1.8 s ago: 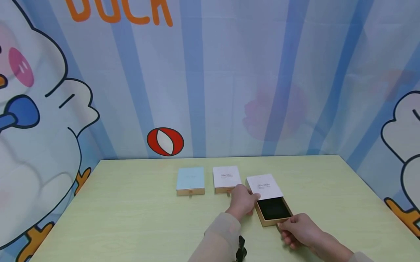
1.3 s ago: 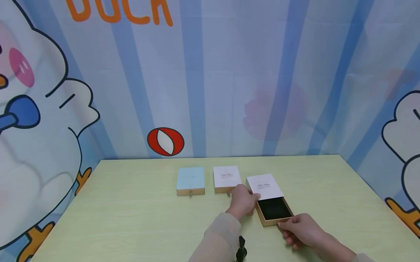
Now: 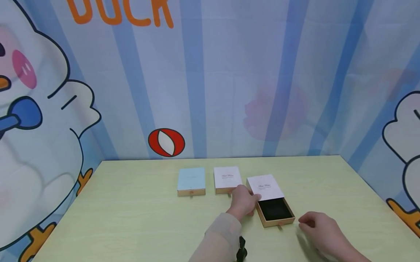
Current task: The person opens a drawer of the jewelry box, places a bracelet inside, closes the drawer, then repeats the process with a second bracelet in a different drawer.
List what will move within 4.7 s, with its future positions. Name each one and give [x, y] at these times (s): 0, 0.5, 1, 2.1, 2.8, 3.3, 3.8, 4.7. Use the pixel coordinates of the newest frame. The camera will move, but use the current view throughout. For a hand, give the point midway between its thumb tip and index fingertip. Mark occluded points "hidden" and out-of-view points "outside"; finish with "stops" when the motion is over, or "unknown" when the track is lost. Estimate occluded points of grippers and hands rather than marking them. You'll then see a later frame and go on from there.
translucent pale bangle bracelet: hidden hidden [324, 247] [313, 243] [310, 240] [311, 240] [310, 237] [310, 233]
right hand: [291, 216] [302, 217] [307, 223] [308, 226] [306, 223] [308, 223] [308, 222] [308, 219]

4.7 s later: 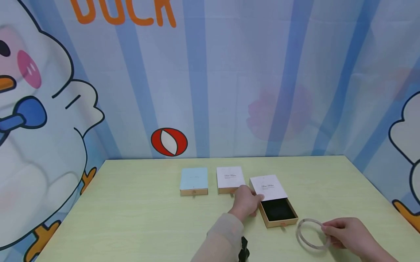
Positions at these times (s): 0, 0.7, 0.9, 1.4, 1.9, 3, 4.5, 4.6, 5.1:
translucent pale bangle bracelet: [314, 234] [312, 231] [311, 230] [309, 228] [307, 226] [305, 222] [297, 219] [297, 219] [293, 217]
right hand: [311, 220] [310, 218] [309, 217] [308, 216] [306, 214] [304, 211] [298, 208] [298, 207] [294, 206]

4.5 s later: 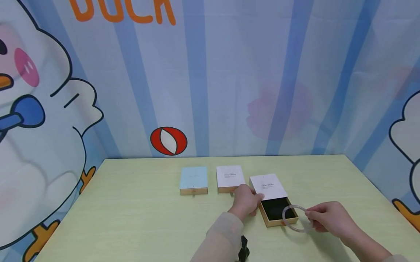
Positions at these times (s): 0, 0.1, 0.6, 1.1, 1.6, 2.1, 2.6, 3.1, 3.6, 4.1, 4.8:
translucent pale bangle bracelet: [297, 218] [297, 218] [293, 216] [288, 215] [287, 214] [287, 213] [287, 213] [284, 213] [281, 212] [279, 211] [278, 210]
right hand: [298, 207] [298, 207] [294, 205] [290, 203] [288, 204] [289, 203] [287, 204] [286, 204] [284, 203] [282, 202] [280, 200]

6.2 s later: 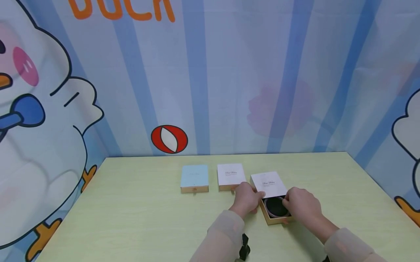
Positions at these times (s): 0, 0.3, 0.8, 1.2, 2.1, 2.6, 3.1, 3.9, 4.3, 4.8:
right hand: [279, 199] [278, 199] [281, 194] [283, 204] [284, 208] [285, 211] [284, 208] [286, 212] [285, 210] [284, 208]

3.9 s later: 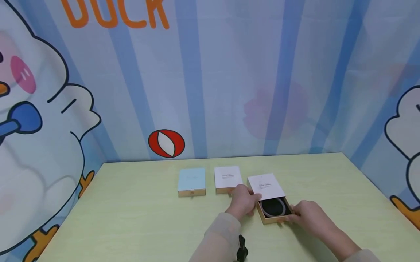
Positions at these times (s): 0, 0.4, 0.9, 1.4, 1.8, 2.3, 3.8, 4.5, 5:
right hand: [282, 213] [281, 211] [281, 209] [281, 208] [280, 207] [279, 207] [280, 205] [276, 201] [276, 200]

